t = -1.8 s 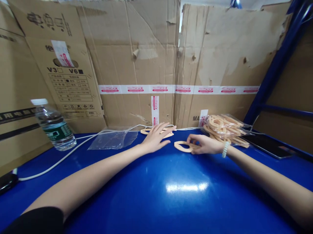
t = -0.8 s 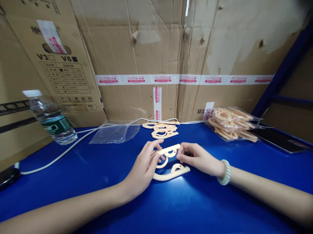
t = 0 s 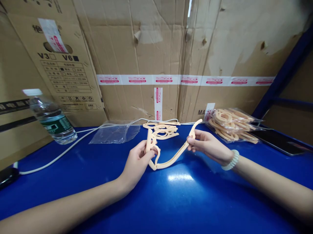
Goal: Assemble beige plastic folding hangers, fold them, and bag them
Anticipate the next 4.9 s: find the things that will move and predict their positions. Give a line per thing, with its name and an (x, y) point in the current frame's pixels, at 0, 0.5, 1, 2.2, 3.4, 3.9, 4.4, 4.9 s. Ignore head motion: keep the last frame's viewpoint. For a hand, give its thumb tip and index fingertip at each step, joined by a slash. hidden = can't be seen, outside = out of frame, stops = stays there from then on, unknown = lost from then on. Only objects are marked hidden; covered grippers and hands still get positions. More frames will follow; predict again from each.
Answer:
beige folding hanger: (159, 156) (164, 174) (162, 181) (156, 180) (163, 167) (161, 165) (157, 162) (158, 162)
beige hanger end piece: (195, 129) (196, 148) (198, 158) (202, 156) (191, 144) stops
beige curved hanger arm: hidden hidden hidden hidden hidden (187, 155) (191, 142) (181, 152)
left hand: (158, 151)/(157, 149) (173, 166)/(176, 160) (173, 165)/(178, 172) (170, 158)/(170, 170) (167, 154)/(167, 159) (165, 152)/(165, 162) (162, 146)/(162, 158) (162, 146)/(162, 157)
right hand: (185, 141)/(191, 142) (179, 159)/(187, 158) (182, 162)/(178, 165) (188, 155)/(180, 159) (173, 180)/(171, 181) (176, 171)/(178, 178) (188, 152)/(182, 153) (195, 167)/(188, 158)

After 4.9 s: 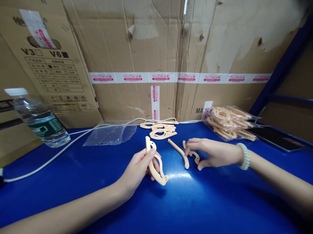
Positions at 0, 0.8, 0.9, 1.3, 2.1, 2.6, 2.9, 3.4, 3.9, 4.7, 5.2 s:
beige folding hanger: (156, 164) (156, 161) (157, 159) (156, 154) (160, 156) (159, 156) (154, 155) (161, 157) (160, 158) (146, 184) (150, 169)
beige hanger end piece: hidden hidden hidden hidden hidden hidden hidden hidden (195, 172) (199, 143) (193, 145)
left hand: (159, 146)/(160, 158) (164, 153)/(161, 157) (166, 159)/(162, 156) (161, 154)/(161, 149) (161, 156)/(163, 146) (159, 154)/(161, 146) (156, 150)/(156, 142) (156, 153)/(164, 144) (158, 157)/(165, 148) (162, 157)/(164, 167) (149, 145)/(152, 147)
right hand: (195, 166)/(187, 158) (184, 167)/(183, 167) (185, 168)/(183, 167) (187, 170)/(185, 168) (176, 180)/(167, 173) (176, 179)/(164, 172) (177, 184)/(165, 174) (182, 157)/(171, 150) (176, 157)/(180, 164) (187, 147)/(187, 155) (193, 148)/(191, 152)

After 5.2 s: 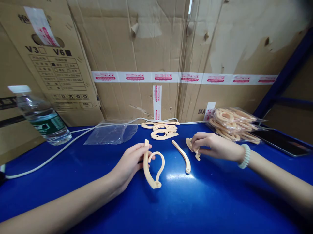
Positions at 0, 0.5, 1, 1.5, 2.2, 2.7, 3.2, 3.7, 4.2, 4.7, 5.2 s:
beige folding hanger: (150, 170) (157, 168) (163, 168) (158, 175) (152, 164) (156, 158) (153, 153) (153, 153) (144, 146) (145, 148) (145, 148)
beige hanger end piece: (194, 150) (194, 150) (194, 150) (194, 150) (194, 150) (194, 150) (194, 150) (192, 149) (197, 138) stops
beige curved hanger arm: (183, 155) (183, 155) (183, 155) (183, 155) (183, 155) (183, 155) (183, 155) (183, 155) (183, 155) (186, 143) (187, 142)
beige hanger end piece: (195, 147) (190, 143) (190, 143) (190, 143) (190, 143) (190, 143) (190, 143) (195, 148) (199, 138) stops
beige hanger hook: hidden hidden (183, 156) (184, 164) (173, 152) (168, 154) (167, 146) stops
left hand: (150, 146)/(153, 147) (153, 146)/(153, 149) (158, 158)/(160, 144) (175, 186)/(166, 190) (168, 175)/(170, 174) (162, 173)/(168, 174) (162, 170)/(165, 171) (159, 170)/(163, 172) (151, 159)/(154, 160) (165, 184)/(170, 163) (164, 177)/(172, 159)
right hand: (195, 150)/(193, 154) (181, 176)/(170, 165) (176, 182)/(179, 181) (174, 189)/(181, 189) (178, 166)/(175, 168) (178, 167)/(170, 166) (183, 158)/(180, 160) (196, 160)/(191, 152) (197, 146)/(190, 138) (189, 158)/(188, 160) (190, 157)/(188, 157)

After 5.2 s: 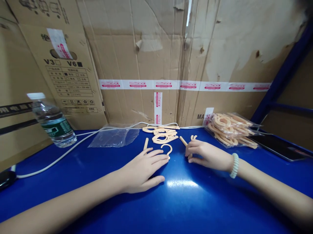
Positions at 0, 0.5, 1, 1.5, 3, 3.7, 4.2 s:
beige folding hanger: (165, 138) (166, 137) (166, 134) (170, 130) (153, 168) (164, 167) (160, 192)
beige hanger end piece: hidden hidden hidden hidden hidden (192, 140) (192, 161)
left hand: (164, 178)/(171, 162) (159, 142)/(166, 136) (166, 140)/(168, 133) (162, 135)/(172, 129) (147, 142)/(147, 150) (168, 162)/(166, 170) (175, 175)/(173, 176)
right hand: (189, 160)/(187, 160) (189, 154)/(188, 157) (191, 150)/(189, 153) (193, 139)/(188, 135) (174, 182)/(172, 184) (182, 155)/(187, 153) (176, 169)/(176, 170)

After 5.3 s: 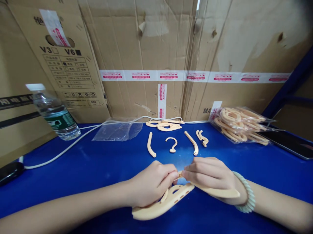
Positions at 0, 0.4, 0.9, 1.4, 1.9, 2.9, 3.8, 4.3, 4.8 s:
beige folding hanger: (165, 198) (160, 186) (161, 180) (165, 179) (168, 175) (168, 166) (162, 162) (165, 167) (165, 167)
beige hanger end piece: (213, 189) (211, 146) (207, 135) (206, 136) stops
beige curved hanger arm: hidden hidden hidden hidden hidden (192, 159) (199, 157) (189, 140) (187, 142)
left hand: (178, 172)/(175, 188) (183, 166)/(178, 181) (177, 158)/(177, 163) (173, 158)/(178, 156) (175, 159)/(177, 159) (167, 153)/(171, 163) (162, 150)/(165, 158) (169, 153)/(167, 166) (170, 152)/(166, 163)
right hand: (194, 178)/(182, 180) (200, 148)/(192, 151) (205, 136)/(201, 132) (195, 152)/(185, 145) (180, 189)/(172, 188) (187, 169)/(187, 177) (189, 168)/(187, 171) (198, 147)/(189, 152) (191, 153)/(189, 150)

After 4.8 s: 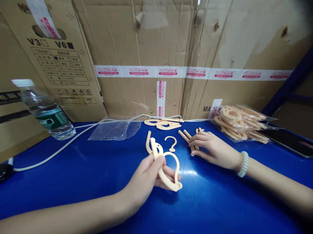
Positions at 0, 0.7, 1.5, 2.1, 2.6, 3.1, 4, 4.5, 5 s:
beige folding hanger: (165, 168) (165, 167) (170, 160) (168, 170) (166, 179) (155, 184) (165, 170) (169, 171) (173, 165)
beige hanger end piece: hidden hidden hidden (200, 172) (199, 184) (195, 167) (200, 134) stops
left hand: (170, 153)/(166, 164) (167, 156)/(168, 160) (171, 158)/(174, 160) (168, 166)/(177, 157) (175, 172)/(169, 171) (172, 162)/(167, 171) (161, 147)/(162, 147) (170, 150)/(166, 149) (165, 152)/(162, 134)
right hand: (192, 152)/(189, 149) (189, 154)/(186, 144) (194, 166)/(181, 150) (184, 163)/(185, 173) (180, 178)/(193, 190) (189, 167)/(192, 178) (208, 136)/(195, 136) (186, 196)/(178, 178) (185, 187)/(185, 179)

